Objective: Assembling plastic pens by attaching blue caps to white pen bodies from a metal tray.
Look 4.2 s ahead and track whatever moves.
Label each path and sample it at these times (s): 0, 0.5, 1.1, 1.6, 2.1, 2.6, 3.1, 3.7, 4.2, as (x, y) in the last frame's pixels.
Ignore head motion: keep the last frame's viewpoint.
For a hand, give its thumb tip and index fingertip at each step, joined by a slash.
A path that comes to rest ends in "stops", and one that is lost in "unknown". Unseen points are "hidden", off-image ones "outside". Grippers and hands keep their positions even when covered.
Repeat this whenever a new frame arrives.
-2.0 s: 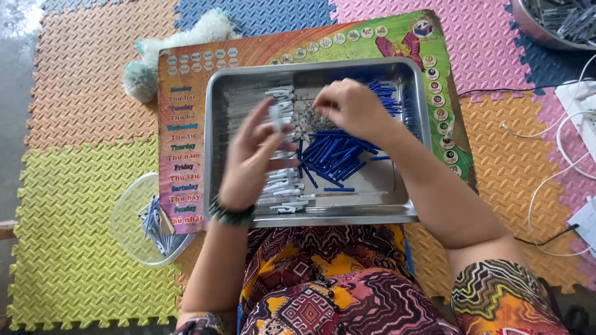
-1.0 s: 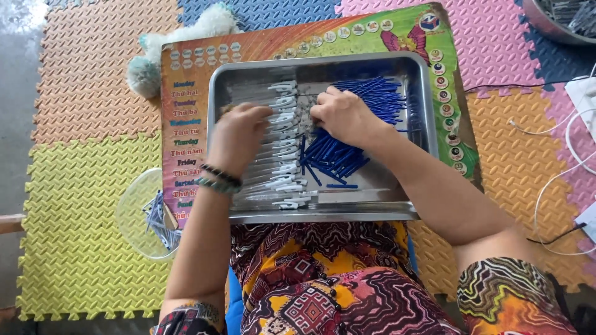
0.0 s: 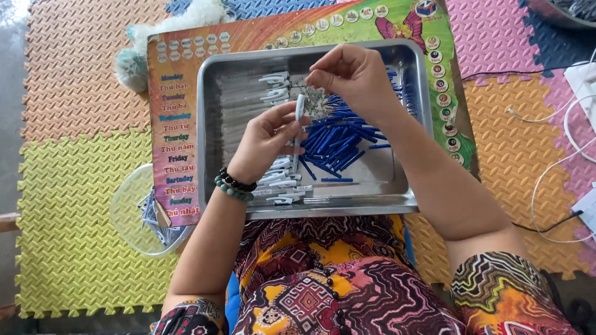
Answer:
left hand: (297, 126)/(300, 104) (298, 131)/(303, 107) (295, 126)/(297, 104) (296, 127)/(299, 107) (304, 136)/(311, 116) (301, 124)/(296, 91) (299, 127)/(295, 93) (292, 122)/(281, 88) (293, 125)/(292, 99)
right hand: (311, 79)/(315, 71) (305, 99)/(307, 95) (361, 93)/(363, 88) (336, 77)/(332, 76) (331, 71)/(326, 73) (359, 93)/(360, 86) (388, 145)/(388, 137) (336, 110)/(344, 101) outside

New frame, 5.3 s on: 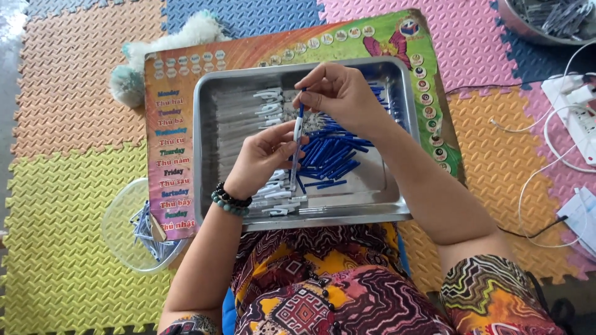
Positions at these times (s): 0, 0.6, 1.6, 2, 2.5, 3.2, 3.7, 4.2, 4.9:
clear pen with white clip: (296, 152) (294, 150) (296, 153) (299, 152) (299, 145) (284, 138) (285, 141) (285, 144) (121, 191)
blue tube pen cap: (302, 104) (302, 109) (293, 101) (292, 102) (289, 108) (295, 104) hidden hidden hidden
left hand: (294, 148)/(298, 122) (291, 142)/(295, 121) (290, 142)/(294, 121) (294, 141)/(296, 120) (292, 140)/(294, 117) (282, 131)/(289, 116) (285, 134)/(289, 118) (286, 133)/(291, 119) (123, 196)/(116, 191)
right hand: (302, 100)/(300, 89) (303, 96)/(302, 88) (293, 92)/(286, 88) (291, 89)/(284, 88) (287, 98)/(278, 89) (299, 100)/(292, 97) (298, 101)/(303, 116) (299, 100)/(308, 115) (311, 123)/(310, 113)

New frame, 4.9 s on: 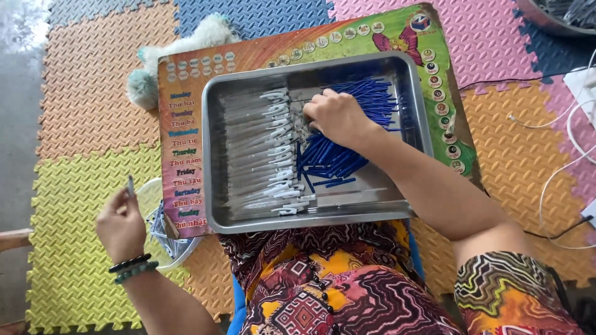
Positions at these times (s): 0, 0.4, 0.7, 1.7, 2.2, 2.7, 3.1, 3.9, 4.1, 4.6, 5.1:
clear pen with white clip: hidden hidden hidden (288, 136) (288, 135) (290, 140) (296, 145) (291, 145) (292, 145) stops
left hand: (132, 196)/(126, 191) (159, 164)/(152, 148) (260, 149)/(264, 145) (289, 139)/(287, 127) (287, 139)/(286, 126) (292, 141)/(288, 126) (298, 146)/(295, 127) (294, 143)/(283, 116) (293, 143)/(284, 116) (295, 146)/(287, 119) (297, 147)/(290, 121)
right hand: (314, 123)/(313, 114) (313, 123)/(317, 118) (314, 114)/(313, 112) (299, 97)/(299, 97) (300, 102)/(302, 101) (314, 104)/(304, 100) (301, 111)/(300, 101) (359, 109)/(357, 104) (356, 112)/(354, 109) (355, 108)/(353, 102) (359, 110)/(357, 105)

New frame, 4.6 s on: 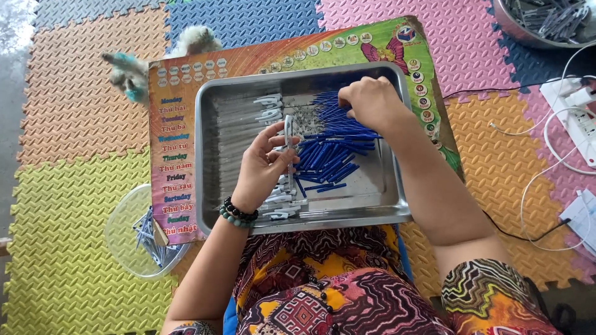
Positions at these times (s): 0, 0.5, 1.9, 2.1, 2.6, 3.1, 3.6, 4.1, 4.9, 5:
thin blue ink refill: hidden hidden (305, 120) (317, 89) (308, 104) hidden hidden hidden hidden hidden
blue tube pen cap: hidden hidden hidden hidden hidden hidden hidden (300, 116) (291, 107) (291, 108)
left hand: (291, 149)/(283, 122) (293, 151)/(286, 124) (290, 147)/(286, 126) (297, 154)/(295, 129) (301, 158)/(300, 133) (284, 143)/(277, 121) (290, 148)/(283, 123) (294, 156)/(289, 127) (291, 148)/(287, 122) (290, 148)/(286, 122)
right hand: (349, 112)/(347, 105) (352, 114)/(351, 109) (313, 91)/(315, 82) (337, 57)/(337, 45) (309, 94)/(316, 69) (349, 145)/(350, 138) (351, 142)/(354, 135) (310, 110)/(306, 108) (287, 101)/(284, 91) (288, 103)/(289, 92)

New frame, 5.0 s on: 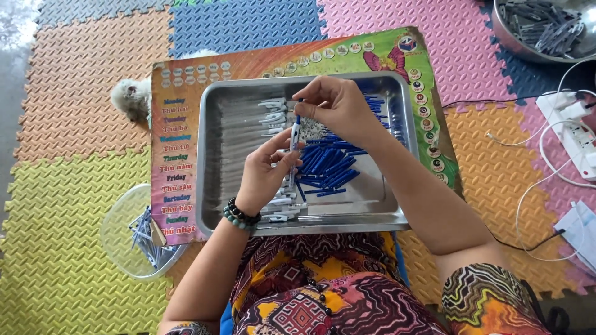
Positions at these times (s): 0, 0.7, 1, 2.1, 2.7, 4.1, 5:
clear pen with white clip: (292, 156) (287, 151) (284, 147) (128, 203) hidden hidden hidden
left hand: (295, 153)/(292, 127) (292, 147)/(291, 128) (288, 148)/(288, 129) (130, 209)/(125, 208) (258, 166)/(263, 157) (300, 153)/(301, 130) (300, 154)/(301, 130)
right hand: (296, 108)/(297, 98) (293, 109)/(292, 101) (300, 112)/(297, 109) (315, 141)/(317, 140) (317, 145)/(319, 139) (335, 102)/(330, 95) (323, 107)/(318, 108)

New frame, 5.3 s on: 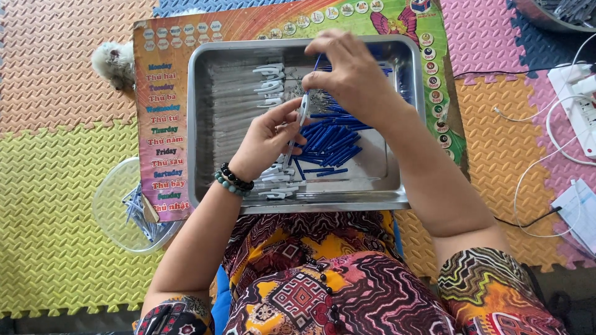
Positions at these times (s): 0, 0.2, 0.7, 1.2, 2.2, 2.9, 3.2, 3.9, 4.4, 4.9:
clear pen with white clip: (296, 128) (293, 123) (285, 118) (290, 120) (293, 123) (290, 121) (289, 123) (278, 116) hidden hidden
pile of blue tube pen caps: (330, 144) (330, 144) (330, 144) (330, 144) (330, 144) (330, 144) (330, 144) (330, 144) (330, 155) (328, 125)
left hand: (298, 125)/(303, 99) (292, 121)/(295, 92) (282, 109)/(283, 89) (289, 115)/(296, 90) (292, 117)/(303, 94) (287, 111)/(297, 94) (287, 111)/(297, 95) (271, 116)/(279, 96) (121, 193)/(107, 176) (271, 219)/(255, 193)
right hand: (312, 80)/(311, 83) (312, 81)/(300, 69) (317, 106)/(322, 102) (309, 83)/(306, 80) (307, 82)/(314, 74) (302, 78)/(306, 80) (301, 81)/(302, 81) (312, 70)/(309, 68) (310, 154)/(309, 140) (311, 141)/(302, 140)

